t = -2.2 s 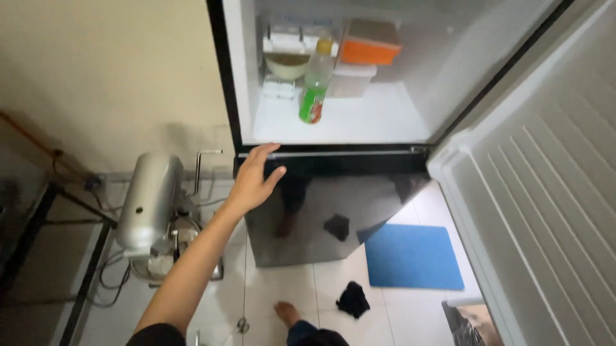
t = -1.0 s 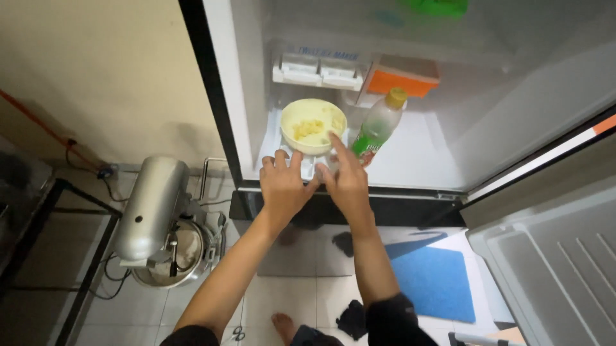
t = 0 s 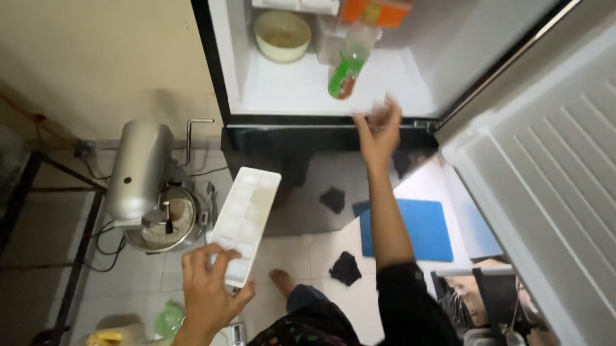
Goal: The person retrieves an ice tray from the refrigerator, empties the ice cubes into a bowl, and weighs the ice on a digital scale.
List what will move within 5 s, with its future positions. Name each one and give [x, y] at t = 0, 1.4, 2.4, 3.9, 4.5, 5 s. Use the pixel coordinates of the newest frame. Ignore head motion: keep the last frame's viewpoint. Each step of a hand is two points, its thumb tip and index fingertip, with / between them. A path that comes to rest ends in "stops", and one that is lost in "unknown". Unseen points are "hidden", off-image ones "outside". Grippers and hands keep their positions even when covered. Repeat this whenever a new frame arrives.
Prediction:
white ice cube tray: [244, 226] [169, 326] [179, 318] [182, 341] [180, 339] [180, 336]
freezer door: [549, 183] [473, 219] [270, 118] hidden hidden hidden
left hand: [252, 273]/[237, 256] outside outside outside outside outside
right hand: [357, 114]/[387, 98] [417, 242]/[397, 225] [190, 278]/[189, 278] [169, 319]/[174, 315] [168, 318]/[170, 314] [165, 314]/[175, 311]

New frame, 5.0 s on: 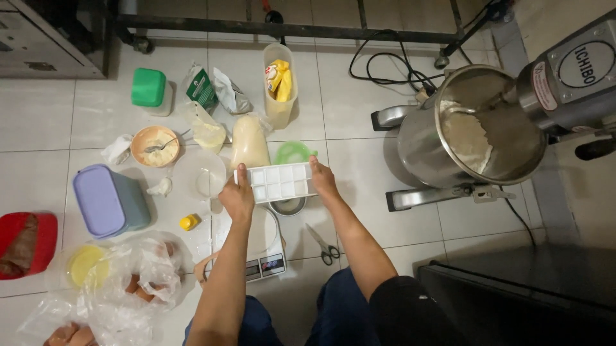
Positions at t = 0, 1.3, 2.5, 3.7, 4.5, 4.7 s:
white ice cube tray: [277, 182] [283, 183] [289, 185] [284, 183] [305, 163] [342, 154]
left hand: [241, 166]/[244, 180] [249, 163]/[247, 170] [259, 172]/[262, 178] [255, 171]/[260, 177] [255, 155]/[259, 159] [234, 188]/[219, 177]
right hand: [313, 154]/[310, 166] [316, 162]/[309, 169] [310, 183]/[307, 182] [300, 187]/[300, 183] [343, 159]/[330, 161] [378, 163]/[363, 162]

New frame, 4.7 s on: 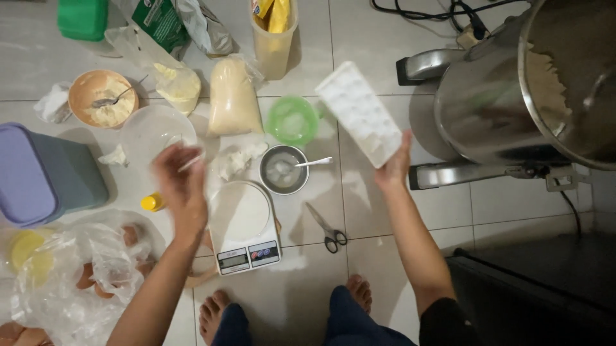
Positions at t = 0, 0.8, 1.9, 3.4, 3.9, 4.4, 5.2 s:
white ice cube tray: [361, 113] [349, 141] stops
green plastic cup: [293, 120] [293, 120] [306, 136] [277, 107] stops
metal stirring spoon: [307, 163] [307, 163] [307, 163] [288, 171] [289, 188] [300, 182] [299, 169]
left hand: [200, 162]/[176, 145] [160, 170]/[181, 182] [184, 174]/[176, 181] [259, 191]/[253, 181] [257, 173]/[256, 167] [254, 172]/[255, 166] [267, 142]/[261, 138]
right hand: [411, 128]/[388, 125] [365, 139]/[374, 130] [324, 122]/[328, 121] [301, 181]/[295, 177] [302, 208]/[294, 201] [308, 203]/[302, 198] [312, 178]/[309, 171]

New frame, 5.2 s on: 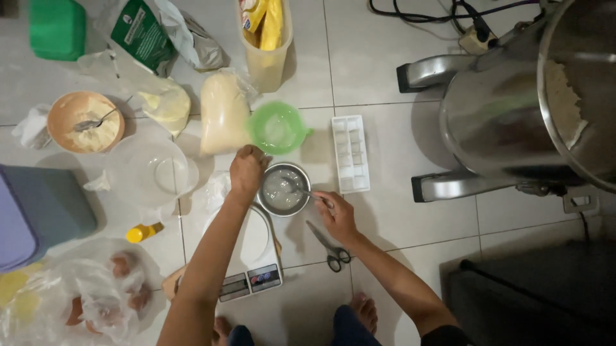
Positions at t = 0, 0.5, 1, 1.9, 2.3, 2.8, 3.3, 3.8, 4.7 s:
white ice cube tray: [350, 154] [350, 154] [350, 154] [362, 127] [343, 138] [316, 146] [277, 229] [215, 272] [183, 271]
small yellow bottle: [142, 233] [142, 233] [142, 233] [142, 233] [142, 233] [142, 233] [142, 233] [142, 233] [134, 216]
crumpled white tissue: [218, 190] [218, 190] [218, 190] [247, 166] [253, 157] [250, 167] [251, 175] stops
left hand: [267, 159]/[260, 155] [271, 159]/[260, 155] [262, 155]/[261, 151] [243, 184]/[247, 161] [251, 160]/[249, 156] [245, 173]/[245, 170] [205, 246]/[218, 233] [19, 269]/outside [137, 225]/[132, 211]
right hand: [317, 201]/[314, 193] [316, 197]/[315, 187] [332, 196]/[334, 184] [376, 164]/[377, 162] [368, 173]/[368, 170] [350, 183]/[349, 179] [323, 231]/[320, 223] [261, 277]/[262, 269] [217, 284]/[222, 274]

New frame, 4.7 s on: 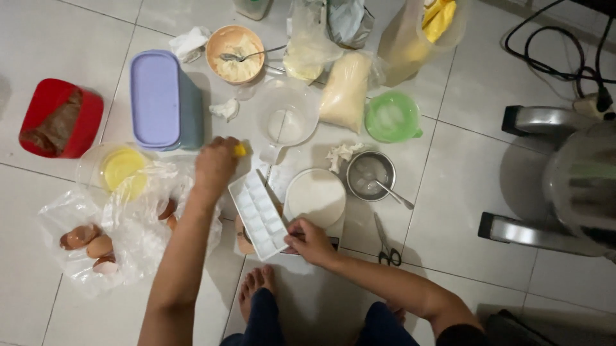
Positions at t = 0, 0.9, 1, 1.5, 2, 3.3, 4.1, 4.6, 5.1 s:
white ice cube tray: [260, 214] [243, 145] stops
small yellow bottle: [238, 150] [217, 111] [219, 94] [212, 87] [208, 79] stops
left hand: [234, 159]/[235, 146] [215, 121]/[204, 104] [207, 99]/[201, 84] [205, 80]/[195, 71] [212, 109]/[207, 116] [272, 164]/[236, 141] [348, 313]/[358, 275] [358, 273]/[366, 236] [362, 277]/[369, 236]
right hand: [286, 237]/[289, 231] [249, 227]/[247, 217] [253, 236]/[251, 227] [278, 221]/[274, 212] [270, 248]/[265, 238] [411, 230]/[406, 222] [400, 229]/[394, 221] [393, 221]/[388, 214] [390, 218]/[384, 212]

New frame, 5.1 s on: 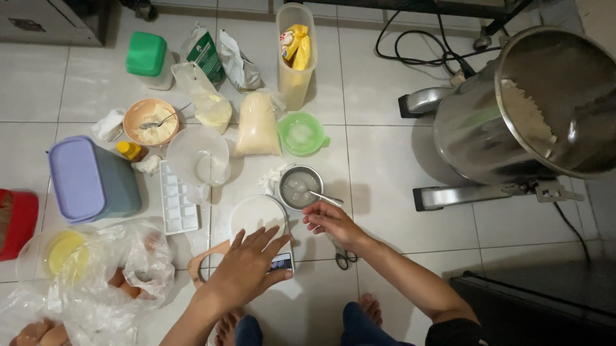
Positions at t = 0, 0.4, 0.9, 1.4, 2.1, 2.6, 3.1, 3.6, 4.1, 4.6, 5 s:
metal stirring spoon: [321, 196] [321, 196] [321, 196] [321, 196] [321, 196] [321, 196] [321, 196] [321, 196] [324, 193] [315, 189] [336, 188]
left hand: [290, 274]/[289, 237] [286, 259]/[281, 223] [263, 234]/[254, 192] [302, 188]/[286, 164] [285, 179]/[271, 165] [306, 148]/[293, 129] [269, 176]/[245, 186] [270, 167]/[273, 162] [299, 208]/[304, 209] [296, 211]/[296, 213] [303, 206]/[303, 209]
right hand: [310, 217]/[305, 213] [308, 216]/[303, 213] [376, 172]/[371, 165] [333, 158]/[331, 149] [351, 141]/[344, 139] [378, 146]/[370, 138] [407, 149]/[404, 138] [369, 138]/[371, 131] [325, 199]/[329, 192] [319, 204]/[309, 196] [343, 203]/[337, 196]

